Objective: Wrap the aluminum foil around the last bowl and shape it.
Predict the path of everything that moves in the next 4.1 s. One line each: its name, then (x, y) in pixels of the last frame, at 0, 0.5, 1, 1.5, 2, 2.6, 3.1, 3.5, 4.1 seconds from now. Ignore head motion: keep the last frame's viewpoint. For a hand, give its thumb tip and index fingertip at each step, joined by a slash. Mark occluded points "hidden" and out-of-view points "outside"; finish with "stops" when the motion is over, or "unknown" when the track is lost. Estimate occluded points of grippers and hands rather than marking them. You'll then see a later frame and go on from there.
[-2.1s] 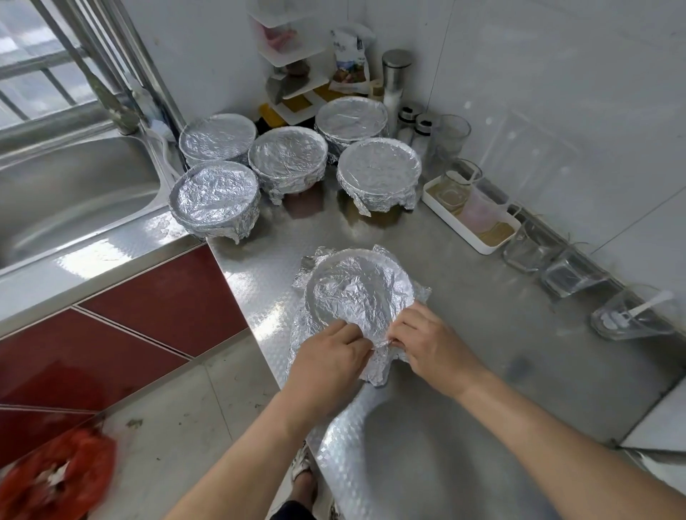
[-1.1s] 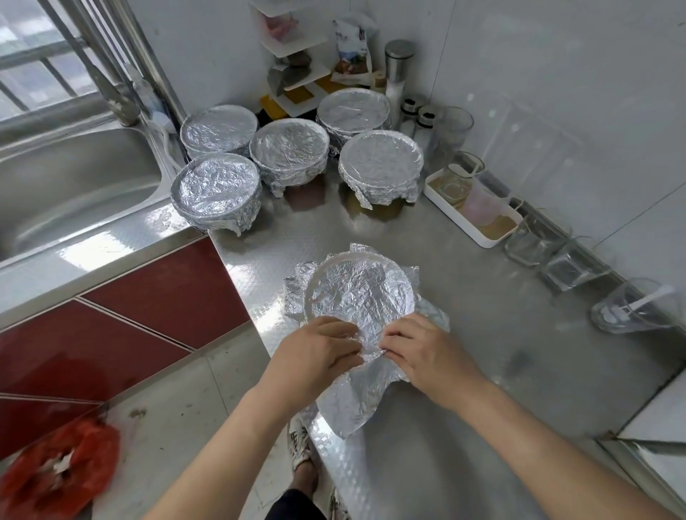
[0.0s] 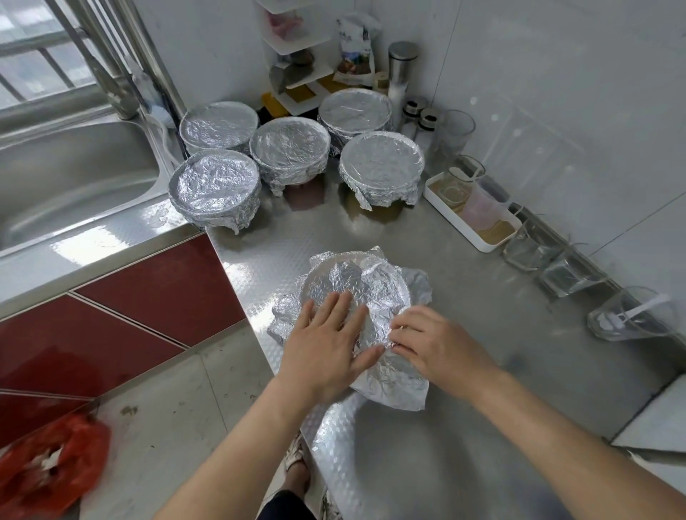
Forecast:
foil-covered bowl: (355, 303) (353, 299) (353, 301) (350, 307) (351, 315) (354, 319) (359, 324) (359, 331) (360, 335)
left hand: (383, 343)/(367, 296) (365, 355)/(365, 349) (380, 362)/(371, 353) (390, 364)/(389, 352) (352, 332)/(348, 312) (385, 373)/(377, 346) (355, 336)/(351, 308) (340, 278)/(340, 269) (344, 277)/(341, 270)
right hand: (394, 350)/(393, 343) (405, 336)/(396, 337) (398, 348)/(392, 339) (411, 324)/(397, 322) (401, 314)/(412, 318) (397, 280)/(401, 277) (402, 284)/(401, 285) (393, 280)/(390, 281) (391, 285)/(386, 287)

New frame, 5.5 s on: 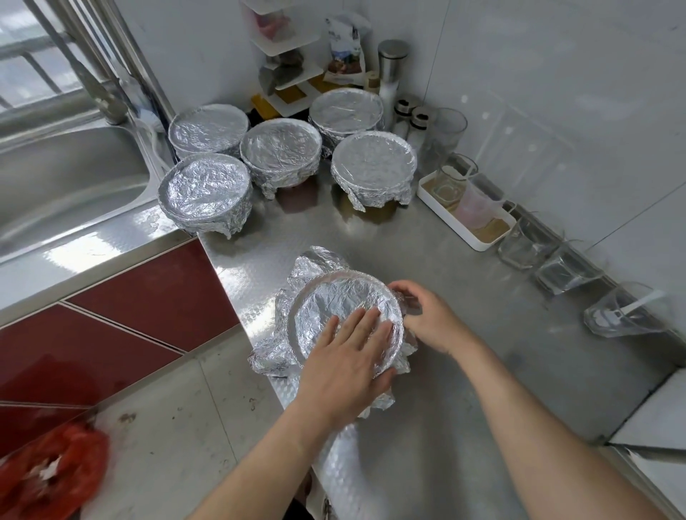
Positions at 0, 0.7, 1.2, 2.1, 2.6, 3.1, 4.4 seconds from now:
foil-covered bowl: (345, 326) (342, 322) (343, 322) (362, 340) (360, 342) (363, 345) (341, 323)
left hand: (393, 366)/(384, 322) (395, 361)/(383, 318) (351, 310)/(339, 272) (327, 307)/(323, 288) (324, 290)/(329, 283) (353, 281)/(357, 275) (298, 285)/(300, 270)
right hand: (394, 317)/(383, 291) (400, 300)/(385, 294) (399, 297)/(400, 289) (390, 286)/(384, 288) (432, 279)/(420, 280) (404, 298)/(396, 321) (401, 289)/(398, 310)

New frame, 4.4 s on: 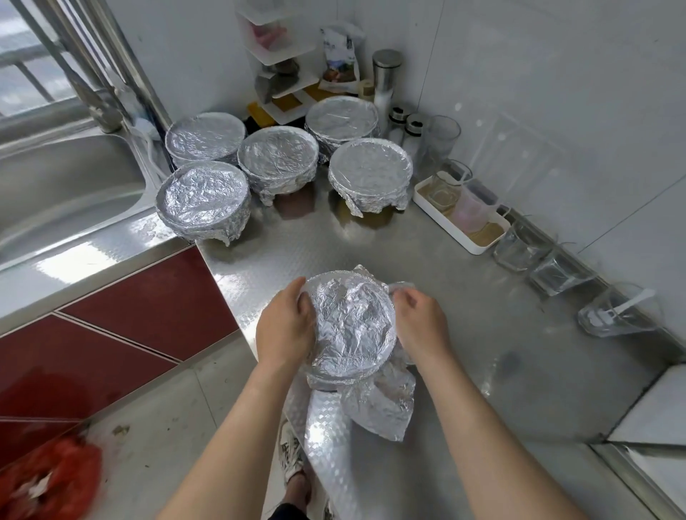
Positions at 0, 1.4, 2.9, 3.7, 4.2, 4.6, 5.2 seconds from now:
foil-covered bowl: (343, 327) (360, 348) (344, 351) (346, 361) (346, 363) (344, 387) (357, 383)
left hand: (299, 291)/(301, 275) (317, 301)/(328, 297) (303, 304)/(310, 294) (303, 312)/(309, 300) (343, 291)/(340, 310) (304, 319)/(303, 329) (323, 320)/(327, 346)
right hand: (402, 293)/(399, 313) (359, 285)/(360, 292) (362, 292)/(360, 311) (352, 295)/(359, 310) (359, 300)/(366, 325) (404, 281)/(398, 304) (370, 313)/(387, 338)

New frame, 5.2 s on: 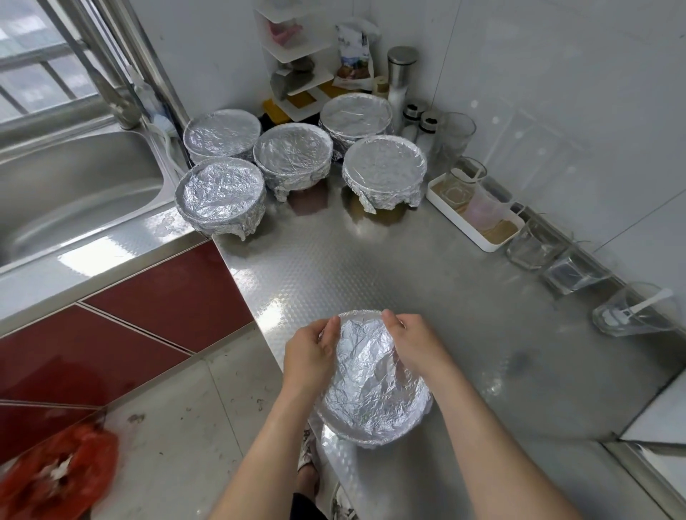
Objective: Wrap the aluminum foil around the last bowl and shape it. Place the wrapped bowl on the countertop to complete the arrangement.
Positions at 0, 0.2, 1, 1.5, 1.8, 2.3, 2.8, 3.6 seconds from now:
foil-covered bowl: (371, 376) (372, 375) (371, 357) (364, 350) (352, 328) (356, 322) (336, 297) (306, 215)
left hand: (338, 314)/(341, 340) (336, 315)/(333, 350) (309, 323)/(329, 329) (303, 320)/(324, 332) (294, 303)/(289, 289) (298, 299)/(311, 311) (277, 281)/(298, 297) (263, 220)/(258, 220)
right hand: (383, 309)/(401, 333) (379, 307)/(381, 331) (408, 302)/(403, 294) (409, 310)/(401, 306) (431, 316)/(430, 321) (411, 313)/(398, 319) (392, 281)/(382, 291) (365, 205)/(364, 210)

